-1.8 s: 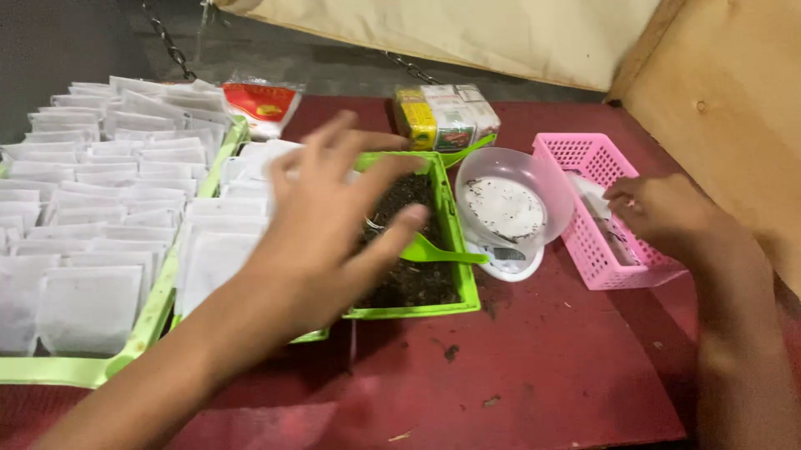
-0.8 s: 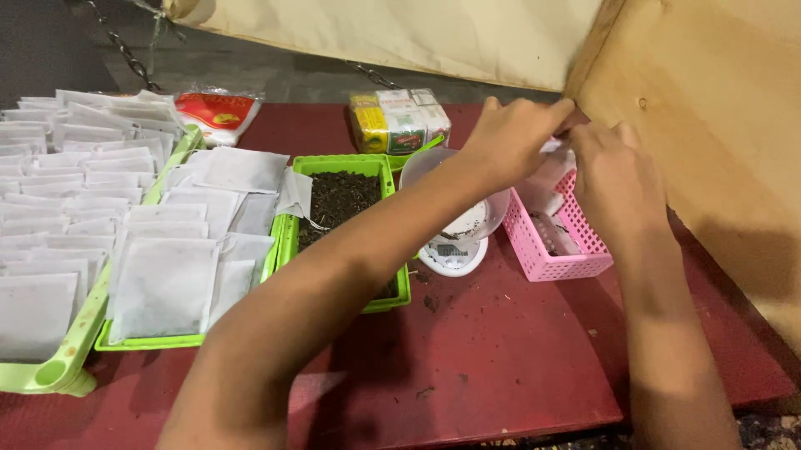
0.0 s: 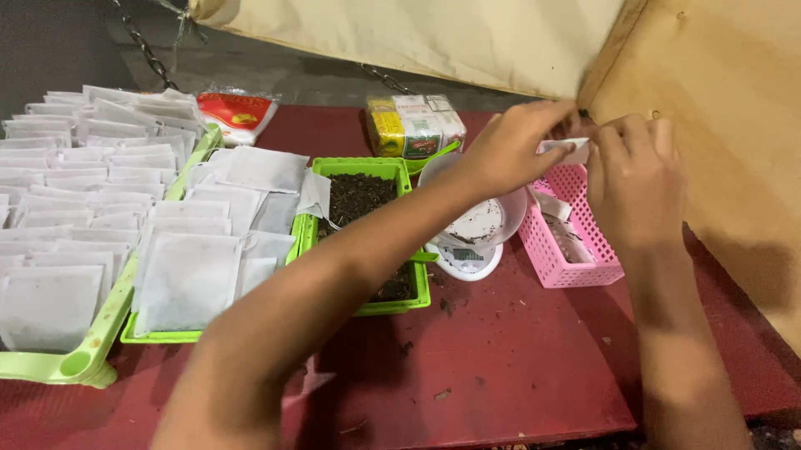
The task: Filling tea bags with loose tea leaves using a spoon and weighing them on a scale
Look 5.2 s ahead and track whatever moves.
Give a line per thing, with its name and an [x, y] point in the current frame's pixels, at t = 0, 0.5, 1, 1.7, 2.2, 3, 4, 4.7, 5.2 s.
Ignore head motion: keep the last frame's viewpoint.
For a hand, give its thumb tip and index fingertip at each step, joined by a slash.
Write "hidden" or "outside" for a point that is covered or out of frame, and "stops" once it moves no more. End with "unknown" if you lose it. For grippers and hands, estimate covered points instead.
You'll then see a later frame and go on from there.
white drawstring tea bag: [564, 151] [383, 186] [334, 221] [334, 229] [344, 254] [337, 244] [317, 221] [320, 220] [322, 229]
green plastic spoon: [424, 256] [424, 256] [424, 256] [424, 256] [424, 256] [424, 256] [387, 228] [398, 230] [402, 246]
left hand: [569, 150]/[569, 133] [389, 168]/[351, 173] [329, 225]/[333, 211] [320, 243]/[327, 246] [350, 296]/[364, 198] [352, 274]/[354, 206] [329, 253]/[329, 172] [323, 247]/[331, 171] [337, 254]/[334, 176]
right hand: [597, 142]/[597, 138] [464, 215]/[474, 189] [373, 231]/[363, 211] [371, 247]/[355, 238] [366, 274]/[365, 247] [373, 250]/[366, 236] [389, 224]/[381, 220] [405, 228]/[401, 222] [400, 232]/[396, 232]

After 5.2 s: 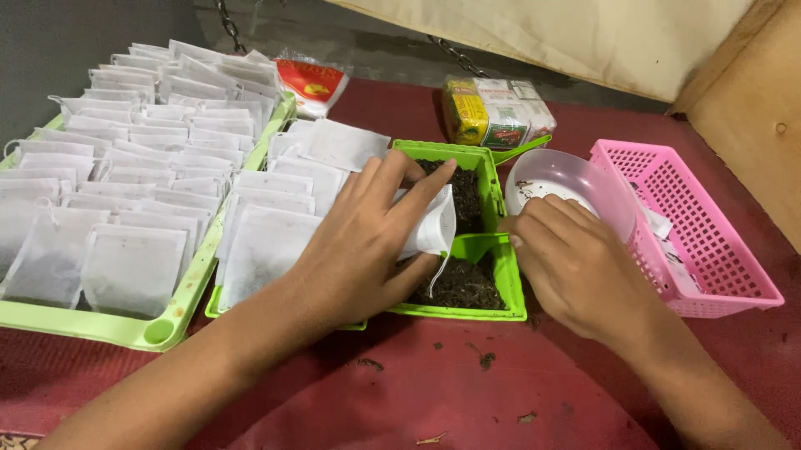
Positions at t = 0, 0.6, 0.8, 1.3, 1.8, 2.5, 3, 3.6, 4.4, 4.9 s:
white drawstring tea bag: [428, 222] [426, 221] [422, 217] [420, 216] [421, 215] [431, 245] [429, 248] [399, 207] [440, 231] [443, 214]
green plastic spoon: [476, 244] [468, 266] [467, 262] [481, 232] [483, 230] [491, 231] [462, 245] [485, 209] [452, 271] [452, 271]
left hand: [438, 252]/[452, 166] [434, 256]/[445, 161] [428, 247]/[434, 159] [425, 245]/[430, 151] [427, 249]/[430, 156] [444, 272]/[455, 181] [449, 270]/[471, 190] [402, 178]/[454, 165] [447, 222]/[455, 205] [450, 260]/[448, 232]
right hand: [513, 236]/[505, 235] [491, 257]/[476, 252] [495, 251]/[475, 242] [527, 220]/[508, 214] [524, 221]/[509, 218] [547, 213]/[528, 216] [497, 266]/[497, 251] [523, 221]/[539, 228] [467, 265]/[486, 260] [498, 235]/[497, 240]

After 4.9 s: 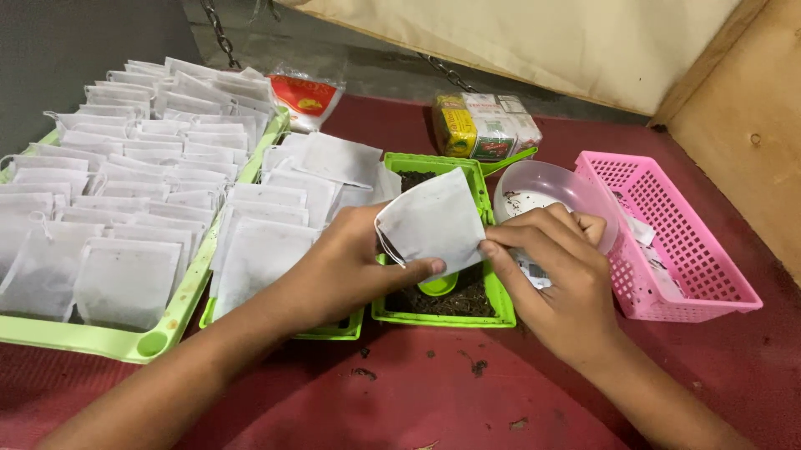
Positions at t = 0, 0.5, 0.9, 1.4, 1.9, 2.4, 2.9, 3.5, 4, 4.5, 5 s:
white drawstring tea bag: [432, 224] [431, 236] [420, 188] [451, 228] [457, 233] [498, 211] [564, 195] [551, 204] stops
left hand: [439, 268]/[437, 241] [440, 274]/[451, 240] [424, 230]/[429, 222] [446, 272]/[445, 271] [446, 271]/[442, 275] [500, 239]/[483, 239] [552, 194]/[529, 187] [523, 153]/[519, 150] [520, 148]/[515, 152] [504, 154]/[507, 155] [497, 181]/[511, 163]
right hand: [484, 244]/[483, 248] [481, 252]/[485, 254] [498, 233]/[500, 209] [475, 279]/[498, 266] [467, 272]/[479, 263] [503, 251]/[497, 227] [589, 212]/[606, 222] [609, 188]/[615, 172] [610, 189]/[603, 177] [606, 188]/[598, 177] [604, 189]/[596, 178]

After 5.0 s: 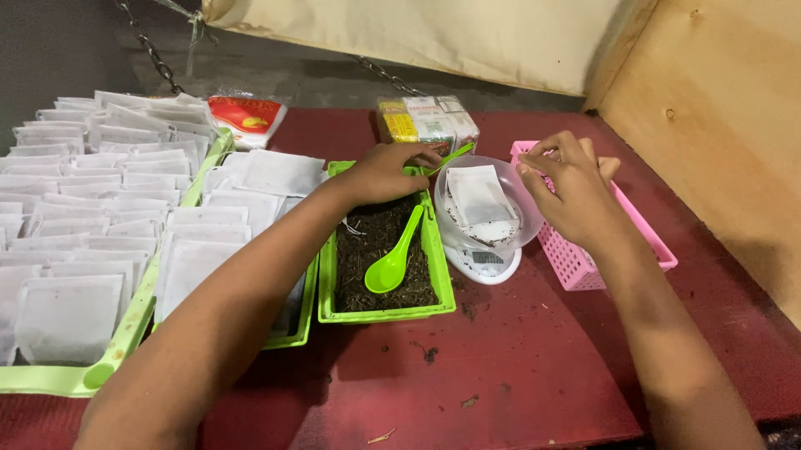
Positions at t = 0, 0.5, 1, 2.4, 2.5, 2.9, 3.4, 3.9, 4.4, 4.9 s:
white drawstring tea bag: [479, 195] [479, 195] [479, 195] [482, 193] [481, 193] [449, 176] [286, 173] [264, 194] [258, 202] [258, 202]
left hand: [429, 180]/[442, 162] [428, 183]/[445, 157] [420, 170]/[446, 157] [442, 152]/[447, 133] [454, 143]/[454, 125] [448, 209]/[444, 167] [292, 188]/[293, 162] [235, 205]/[233, 189] [297, 196]/[287, 163] [572, 192]/[556, 177]
right hand: [524, 177]/[518, 167] [522, 178]/[519, 173] [522, 178]/[518, 170] [504, 201]/[495, 206] [504, 199]/[495, 202] [480, 195]/[468, 173] [334, 202]/[326, 164] [299, 195]/[301, 185] [503, 129]/[497, 122] [606, 217]/[591, 220]

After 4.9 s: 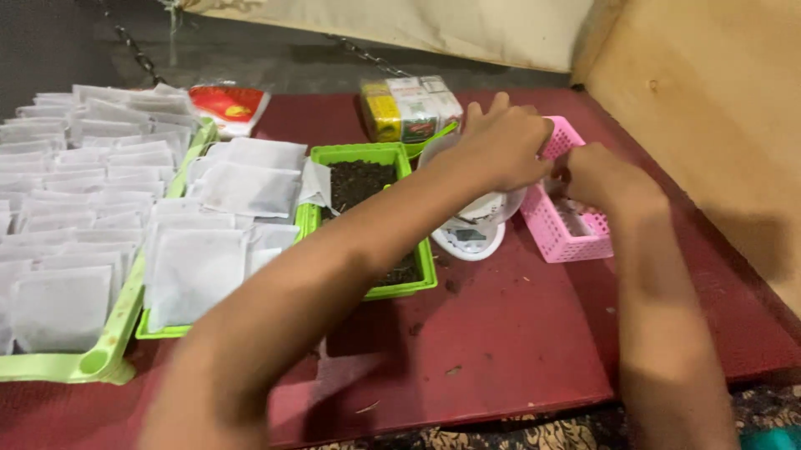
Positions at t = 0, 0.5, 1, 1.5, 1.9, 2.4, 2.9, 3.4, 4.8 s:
white drawstring tea bag: hidden [565, 163] [567, 123] [453, 64] [364, 211] [352, 213] [354, 215] [338, 226] [331, 211]
left hand: [552, 163]/[537, 149] [549, 151]/[543, 122] [553, 103]/[550, 104] [422, 44]/[408, 35] [347, 197]/[351, 192] [342, 225]/[342, 181] [358, 239]/[354, 204] [373, 266]/[335, 153] [330, 242]/[331, 170]
right hand: [588, 187]/[574, 191] [615, 159]/[602, 163] [602, 110]/[603, 96] [570, 83]/[584, 95] [405, 198]/[404, 188] [369, 225]/[354, 213] [381, 221]/[382, 207] [384, 215]/[370, 207] [386, 226]/[389, 226]

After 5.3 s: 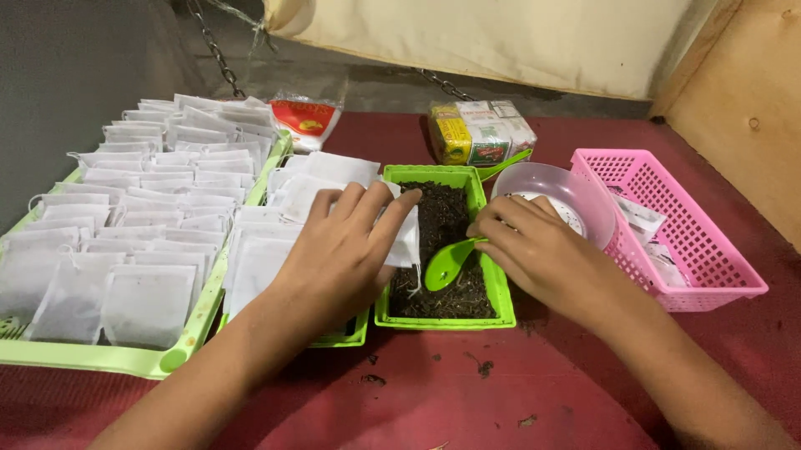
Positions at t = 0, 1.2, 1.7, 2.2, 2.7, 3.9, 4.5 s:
white drawstring tea bag: [400, 235] [401, 241] [399, 240] [399, 245] [401, 252] [406, 268] [407, 260]
green plastic spoon: [451, 260] [454, 273] [465, 251] [467, 254] [472, 244] [434, 257] [470, 209]
left hand: [382, 264]/[412, 192] [414, 278]/[415, 193] [411, 278]/[412, 189] [412, 280]/[417, 198] [411, 286]/[419, 209] [433, 284]/[448, 245] [432, 269]/[451, 255]
right hand: [479, 248]/[475, 237] [469, 273]/[448, 258] [482, 245]/[473, 238] [481, 242]/[480, 237] [505, 224]/[495, 222] [467, 278]/[463, 258] [524, 211]/[544, 219]

